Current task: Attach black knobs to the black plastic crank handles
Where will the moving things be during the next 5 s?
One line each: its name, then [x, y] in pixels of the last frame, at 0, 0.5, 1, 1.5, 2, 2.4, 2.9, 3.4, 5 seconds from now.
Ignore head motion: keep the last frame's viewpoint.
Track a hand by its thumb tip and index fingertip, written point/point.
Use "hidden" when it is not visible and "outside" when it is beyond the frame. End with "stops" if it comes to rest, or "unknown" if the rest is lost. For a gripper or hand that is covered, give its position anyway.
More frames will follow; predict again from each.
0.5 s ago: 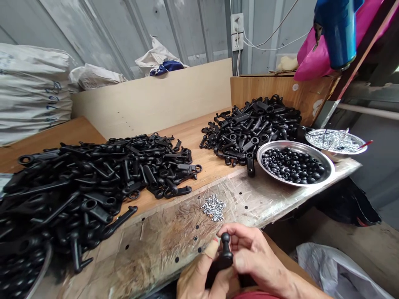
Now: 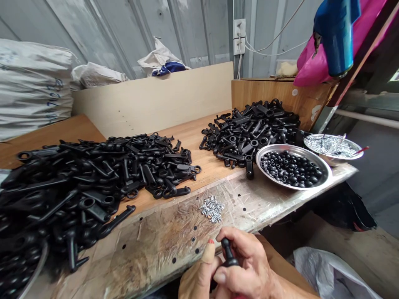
black plastic crank handle: [227, 264] [221, 240] hidden hidden hidden hidden hidden hidden hidden
black round knob: [225, 243] [226, 218] hidden hidden hidden hidden hidden hidden hidden
black plastic crank handle: [179, 192] [179, 192] [179, 192] [173, 196] [144, 204] [165, 259] [196, 272] [208, 272] [226, 284]
black round knob: hidden hidden hidden hidden hidden hidden [252, 178] [222, 243] [227, 254]
right hand: [218, 282]/[220, 258] [217, 242]/[217, 224] [236, 119]/[238, 113] [287, 173]/[277, 172] [289, 167]/[288, 173] [285, 170]/[285, 174] [260, 188]/[251, 183] [226, 235]/[214, 243] [226, 251]/[224, 269]

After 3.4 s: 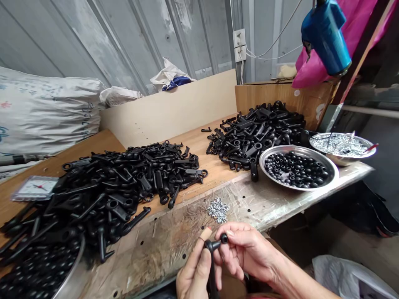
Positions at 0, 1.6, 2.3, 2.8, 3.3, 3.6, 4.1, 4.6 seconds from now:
black plastic crank handle: [211, 264] [226, 273] [222, 275] [230, 283] [193, 243] [189, 226] hidden hidden
black round knob: [224, 238] [228, 249] [221, 253] [230, 259] [192, 222] [181, 206] hidden hidden
left hand: [207, 249]/[208, 232] [227, 276]/[209, 236] [215, 285]/[196, 245] unknown
right hand: [227, 232]/[217, 239] [227, 246]/[227, 263] outside/[216, 264] [218, 297]/[234, 270] [207, 261]/[203, 236] [193, 252]/[198, 249] [214, 126]/[218, 130] [287, 173]/[284, 177]

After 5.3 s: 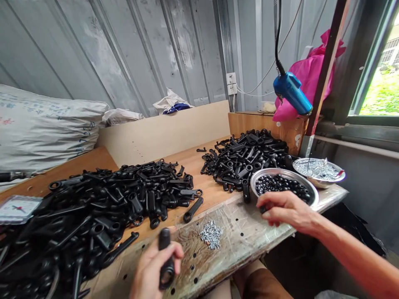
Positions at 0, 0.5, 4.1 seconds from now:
black plastic crank handle: [166, 257] [199, 288] [208, 295]
black round knob: [263, 209] [223, 258] [219, 270]
left hand: [175, 240]/[175, 232] [194, 264]/[207, 252] [187, 280]/[186, 242]
right hand: [264, 214]/[257, 213] [225, 250]/[216, 258] outside/[217, 277]

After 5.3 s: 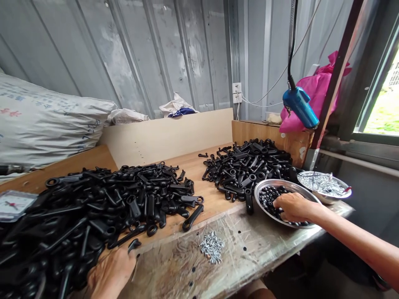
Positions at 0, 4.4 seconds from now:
black plastic crank handle: [128, 250] [217, 274]
left hand: [131, 248]/[135, 248] [219, 298]/[213, 264]
right hand: [288, 212]/[281, 214] [227, 289]/[224, 277]

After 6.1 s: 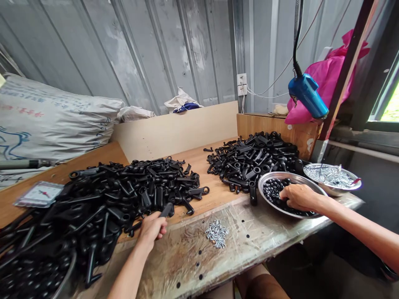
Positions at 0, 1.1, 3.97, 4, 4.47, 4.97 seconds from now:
black plastic crank handle: [165, 213] hidden [233, 278] [233, 279] [221, 275] [209, 284]
black round knob: hidden [238, 249] [234, 273] [234, 274] [226, 264] [222, 274]
right hand: [292, 200]/[288, 205] [241, 252]/[232, 247] [232, 268]/[230, 287] [232, 268]/[231, 290] [228, 280]/[214, 257] outside/[222, 297]

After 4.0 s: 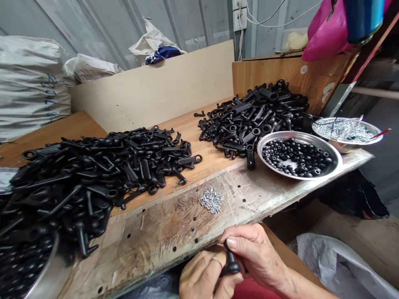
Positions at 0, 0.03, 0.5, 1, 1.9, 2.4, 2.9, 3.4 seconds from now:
black plastic crank handle: [226, 269] [226, 269] [213, 259] [206, 279] [216, 136] hidden hidden hidden
black round knob: [228, 245] [228, 245] [219, 234] [214, 250] hidden hidden hidden hidden
black plastic crank handle: [134, 194] [134, 194] [134, 194] [134, 194] [137, 196] [138, 197] [131, 203] [161, 233]
right hand: [226, 243]/[224, 256] [225, 243]/[225, 258] [220, 256]/[207, 227] outside/[216, 264] [207, 142]/[213, 130] [247, 127]/[246, 124] [292, 160]/[294, 165] [260, 184]/[251, 181]

